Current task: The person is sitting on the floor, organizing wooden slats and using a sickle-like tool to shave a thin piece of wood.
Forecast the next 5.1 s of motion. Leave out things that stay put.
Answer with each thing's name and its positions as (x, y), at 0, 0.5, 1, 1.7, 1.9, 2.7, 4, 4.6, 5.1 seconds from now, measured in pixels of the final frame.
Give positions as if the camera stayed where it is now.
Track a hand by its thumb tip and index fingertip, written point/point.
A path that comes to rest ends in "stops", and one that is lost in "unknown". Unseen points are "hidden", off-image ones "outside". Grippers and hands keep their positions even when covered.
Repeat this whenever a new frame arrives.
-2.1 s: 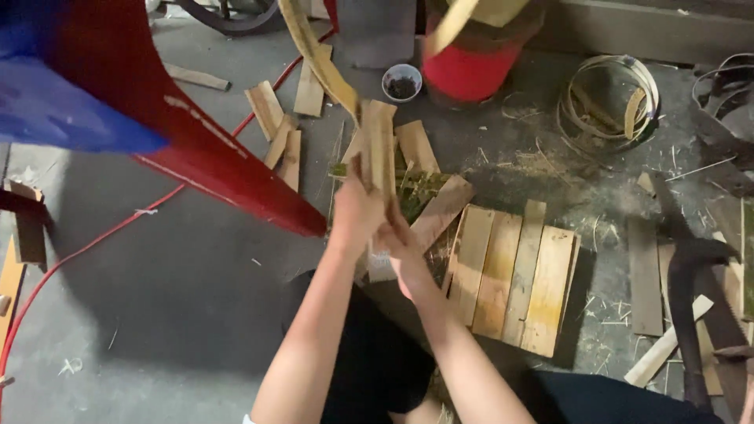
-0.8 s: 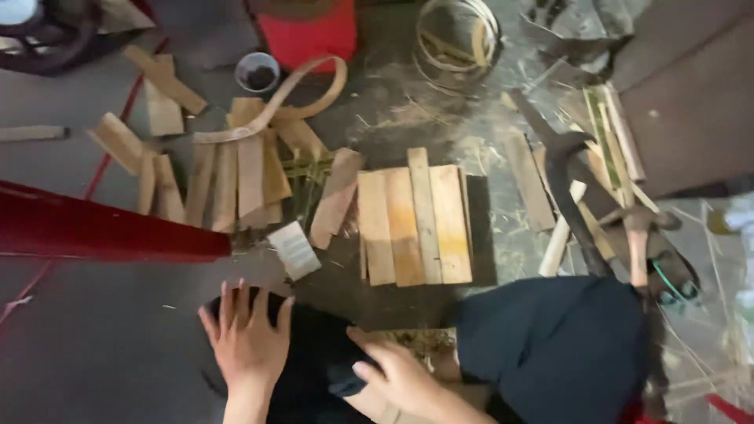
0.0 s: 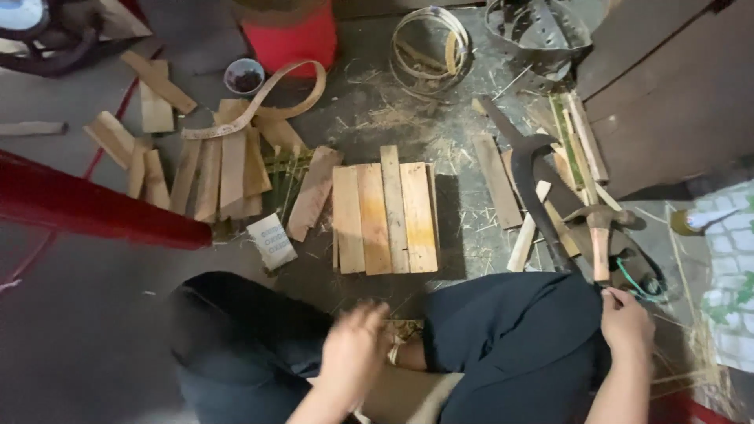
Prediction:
small white printed card: (271, 241) (277, 241) (276, 235) (217, 254) stops
bunch of thin green bamboo sticks: (286, 188) (286, 188) (286, 188) (286, 188) (289, 190) (354, 260) (361, 263) (373, 256) (384, 259)
left hand: (390, 329)/(384, 306) (277, 231)/(243, 220) (257, 234)/(250, 217) (289, 239)/(268, 207) (286, 238)/(281, 223) (374, 287)/(386, 274) (365, 278)/(379, 265) (357, 281)/(376, 256) (386, 301)/(405, 285)
right hand: (609, 292)/(605, 294) (567, 268)/(578, 267) (571, 271)/(579, 269) (566, 271)/(575, 271) (566, 269)/(573, 271) (397, 305)/(389, 304) (389, 313)/(390, 324) (395, 319)/(394, 312) (403, 320)/(403, 313)

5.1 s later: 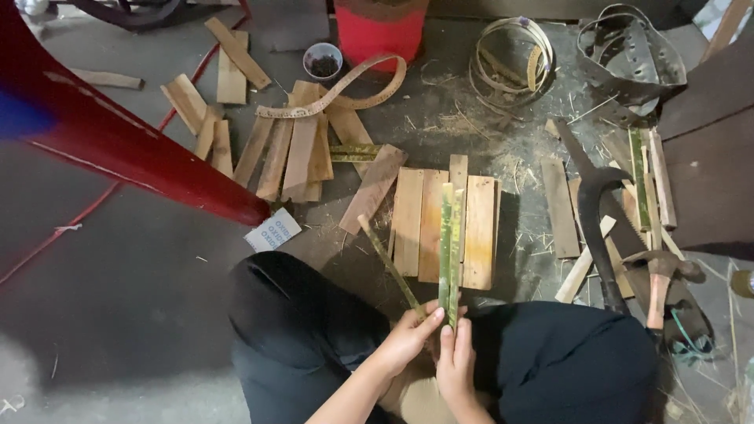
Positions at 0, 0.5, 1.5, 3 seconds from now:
bunch of thin green bamboo sticks: (445, 269) (444, 267) (326, 184) (326, 187)
left hand: (444, 311)/(460, 298) (442, 307)/(452, 302) (321, 228)/(317, 220) (355, 241)/(343, 228)
right hand: (448, 329)/(446, 322) (442, 321)/(438, 311) (427, 321)/(419, 317) (594, 279)/(617, 275)

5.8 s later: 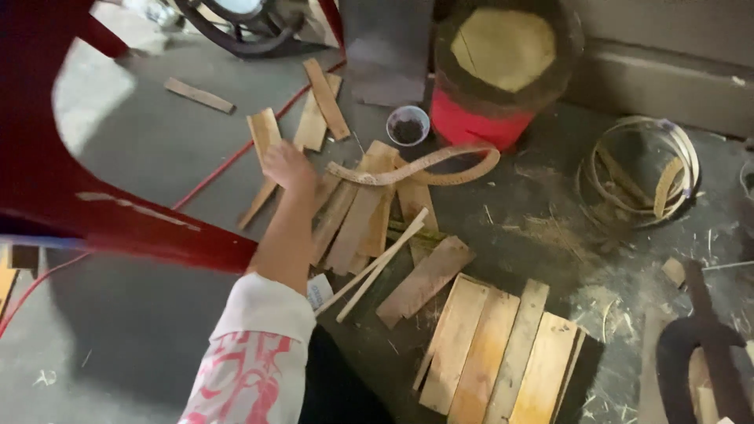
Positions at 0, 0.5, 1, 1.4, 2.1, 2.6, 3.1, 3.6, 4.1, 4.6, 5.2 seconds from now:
long-handled sickle-like billhook: hidden hidden (675, 392) (681, 367) outside outside outside outside outside outside outside
thin reddish-brown wooden slat: (326, 99) (327, 95) (328, 105) (403, 270) (456, 379) (497, 350) (482, 323) (481, 331) (482, 357) (479, 320) (484, 312)
short tapered wooden slat: (260, 198) (270, 182) stops
left hand: (291, 159)/(286, 156) (348, 123)/(324, 127) (321, 120)/(316, 123) (382, 337)/(393, 330) (461, 395)/(443, 407) (500, 363)/(487, 375) (483, 339)/(473, 325) (478, 348)/(470, 342) (503, 423)/(492, 389) (497, 348)/(468, 339) (491, 341)/(493, 327)

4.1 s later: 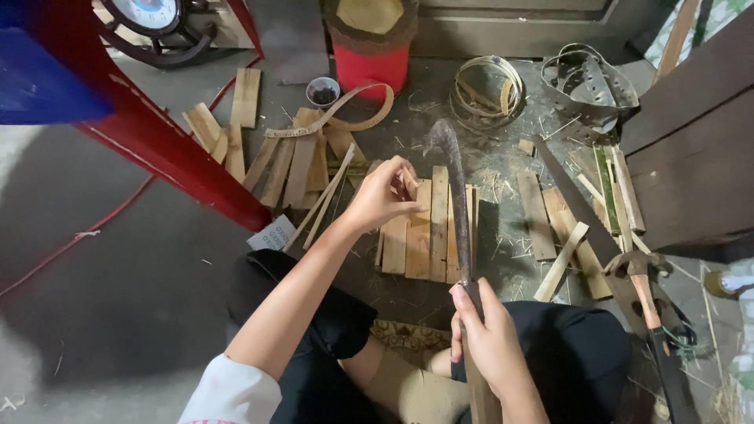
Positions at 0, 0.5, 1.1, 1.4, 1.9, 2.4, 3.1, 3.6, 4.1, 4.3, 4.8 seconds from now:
long-handled sickle-like billhook: (462, 230) (447, 224) (441, 222) (437, 221) stops
left hand: (427, 209)/(413, 185) (416, 182)/(396, 179) (413, 183)/(411, 173) (413, 183)/(413, 171) (413, 182)/(414, 168) (414, 180)/(415, 172) (415, 181)/(416, 167) (414, 180)/(405, 175) (405, 153)/(392, 159) (387, 160)/(388, 160) (402, 156)/(387, 160)
right hand: (457, 288)/(448, 297) (444, 289)/(456, 249) (438, 282)/(451, 246) (435, 282)/(448, 245) stops

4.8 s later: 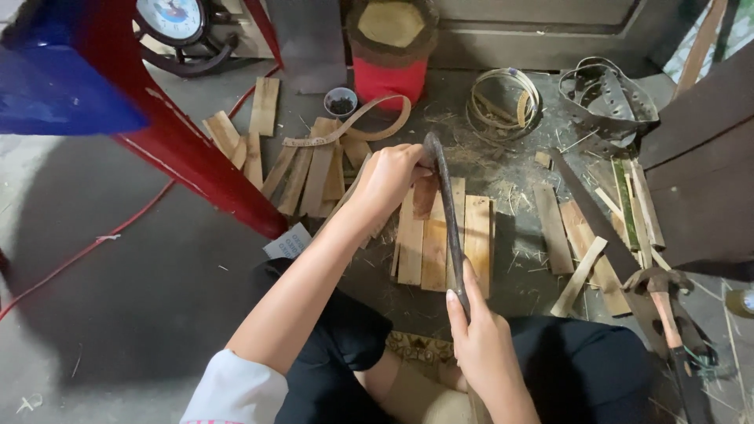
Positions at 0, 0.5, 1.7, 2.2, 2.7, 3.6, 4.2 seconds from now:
long-handled sickle-like billhook: (454, 233) (472, 225) (465, 223) (452, 225) (451, 226) (454, 231) (452, 222)
thin reddish-brown wooden slat: (424, 192) (425, 191) (419, 178) stops
left hand: (423, 168)/(408, 172) (423, 168)/(418, 168) (415, 157)/(419, 156) (419, 158)/(413, 158) (410, 161)/(417, 157) (412, 157)/(412, 159) (406, 155)/(412, 154)
right hand: (451, 299)/(464, 260) (465, 298)/(483, 260) (458, 288)/(469, 257) (446, 282)/(458, 253) (446, 286)/(463, 259) (448, 289)/(462, 264) (447, 281)/(459, 260)

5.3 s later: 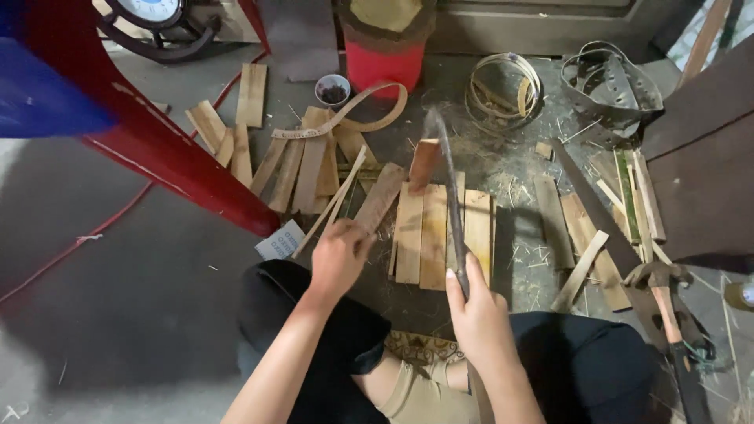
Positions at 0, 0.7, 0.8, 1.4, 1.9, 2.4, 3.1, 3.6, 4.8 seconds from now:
long-handled sickle-like billhook: (456, 218) (459, 197) (467, 191) (454, 202) (442, 214) (442, 214) (446, 218) (436, 216) (440, 231)
thin reddish-brown wooden slat: (423, 166) (425, 146) (431, 137) (428, 142) (426, 154) (424, 149) (428, 156) (421, 154) (427, 146)
left hand: (371, 238)/(367, 241) (407, 295)/(408, 270) (407, 293)/(408, 268) (412, 290)/(408, 265) (413, 292)/(407, 267) (417, 190)/(410, 180) (408, 259)/(411, 263) (404, 299)/(414, 271) (393, 272)/(396, 258)
right hand: (451, 277)/(463, 255) (451, 270)/(457, 245) (454, 271)/(478, 248) (443, 262)/(453, 242) (434, 263)/(440, 249) (435, 278)/(434, 258) (440, 272)/(444, 261) (430, 265)/(434, 249) (439, 279)/(440, 264)

